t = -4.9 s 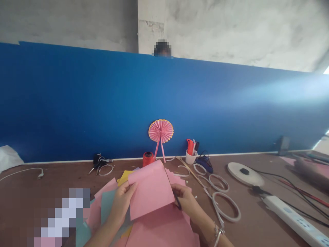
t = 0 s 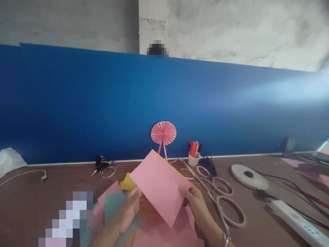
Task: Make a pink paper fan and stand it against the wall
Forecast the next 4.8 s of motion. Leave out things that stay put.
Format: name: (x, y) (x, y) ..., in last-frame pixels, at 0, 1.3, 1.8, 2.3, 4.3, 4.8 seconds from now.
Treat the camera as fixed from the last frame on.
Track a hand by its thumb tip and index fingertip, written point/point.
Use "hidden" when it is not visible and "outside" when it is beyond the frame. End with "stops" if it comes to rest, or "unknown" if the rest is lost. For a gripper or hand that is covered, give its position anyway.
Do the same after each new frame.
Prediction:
pink paper sheet with yellow edge: (161, 185) (135, 180) (135, 181) (135, 181) (135, 181) (137, 183)
left hand: (140, 187)/(149, 182) (125, 178)/(125, 178) (126, 179)/(125, 178) (126, 178)/(125, 178) (126, 178)/(125, 177) (128, 179)/(128, 180)
right hand: (179, 188)/(177, 187) (166, 208)/(165, 201) (166, 210)/(164, 202) (166, 209)/(164, 202) (166, 211)/(164, 202) (165, 205)/(165, 200)

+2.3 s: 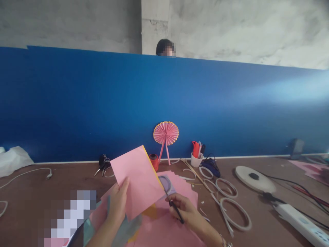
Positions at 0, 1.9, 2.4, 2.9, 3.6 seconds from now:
pink paper sheet with yellow edge: (137, 181) (137, 181) (140, 183) (142, 185) (144, 188)

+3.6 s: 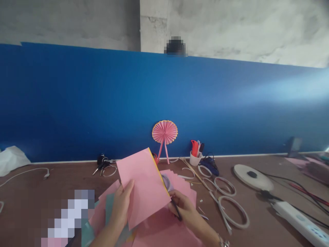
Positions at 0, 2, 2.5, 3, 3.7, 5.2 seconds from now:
black-handled scissors: (173, 202) (173, 202) (172, 202) (174, 204) (175, 205) (183, 185)
right hand: (166, 203)/(167, 202) (164, 206)/(166, 201) (164, 207)/(167, 201) (170, 211)/(167, 200) (169, 209)/(167, 200) (184, 192)/(183, 188)

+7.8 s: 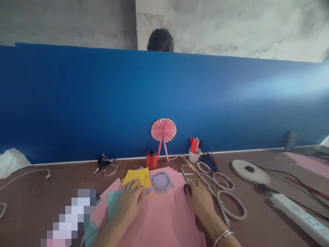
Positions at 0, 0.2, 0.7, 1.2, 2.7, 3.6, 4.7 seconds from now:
black-handled scissors: (187, 185) (188, 185) (183, 183) (163, 193) (168, 196) stops
yellow paper square: (135, 178) (135, 178) (137, 178) (137, 181) (148, 178) stops
left hand: (140, 192)/(145, 192) (140, 194)/(146, 190) (139, 189)/(142, 181) (150, 190)/(146, 180) (142, 183)/(139, 172) stops
right hand: (190, 188)/(189, 185) (192, 190)/(190, 184) (188, 186)/(183, 177) (174, 197)/(163, 191) (165, 198)/(162, 193) (165, 200)/(162, 193) (164, 201)/(163, 193)

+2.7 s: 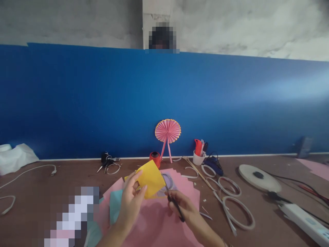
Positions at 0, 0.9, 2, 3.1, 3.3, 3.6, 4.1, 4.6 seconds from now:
black-handled scissors: (171, 200) (171, 199) (171, 199) (170, 199) (170, 199) (170, 199) (171, 200) (184, 187)
left hand: (145, 184)/(142, 172) (145, 184)/(142, 173) (145, 184)/(142, 173) (145, 184)/(142, 173) (145, 184)/(142, 173) (145, 185)/(142, 173) (143, 183)/(140, 172) (140, 182)/(135, 169)
right hand: (168, 201)/(165, 195) (167, 204)/(165, 196) (167, 204)/(165, 195) (166, 205)/(165, 196) (166, 206)/(165, 197) (166, 207)/(166, 197) (168, 208)/(166, 199) (181, 191)/(184, 185)

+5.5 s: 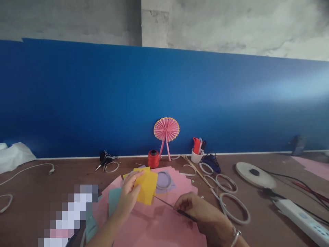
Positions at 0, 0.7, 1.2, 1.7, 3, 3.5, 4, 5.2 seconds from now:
black-handled scissors: (177, 209) (176, 211) (176, 210) (185, 186) stops
yellow paper square: (145, 187) (147, 188) (146, 187) (142, 182) (143, 184) (145, 185) (157, 189) (162, 209)
thin white tape ring: (226, 184) (226, 184) (226, 184) (226, 184) (187, 200) (284, 139) hidden hidden
left hand: (139, 185)/(143, 173) (141, 186)/(144, 174) (139, 185)/(142, 172) (136, 184)/(138, 172) (136, 185)/(139, 173) (138, 186)/(140, 174) (152, 195)/(154, 177) (158, 196)/(159, 195)
right hand: (180, 221)/(174, 213) (180, 219)/(173, 215) (180, 219)/(174, 213) (189, 190)/(189, 188) (195, 188)/(189, 176) (197, 175)/(193, 172) (171, 198)/(169, 200) (172, 198)/(171, 202)

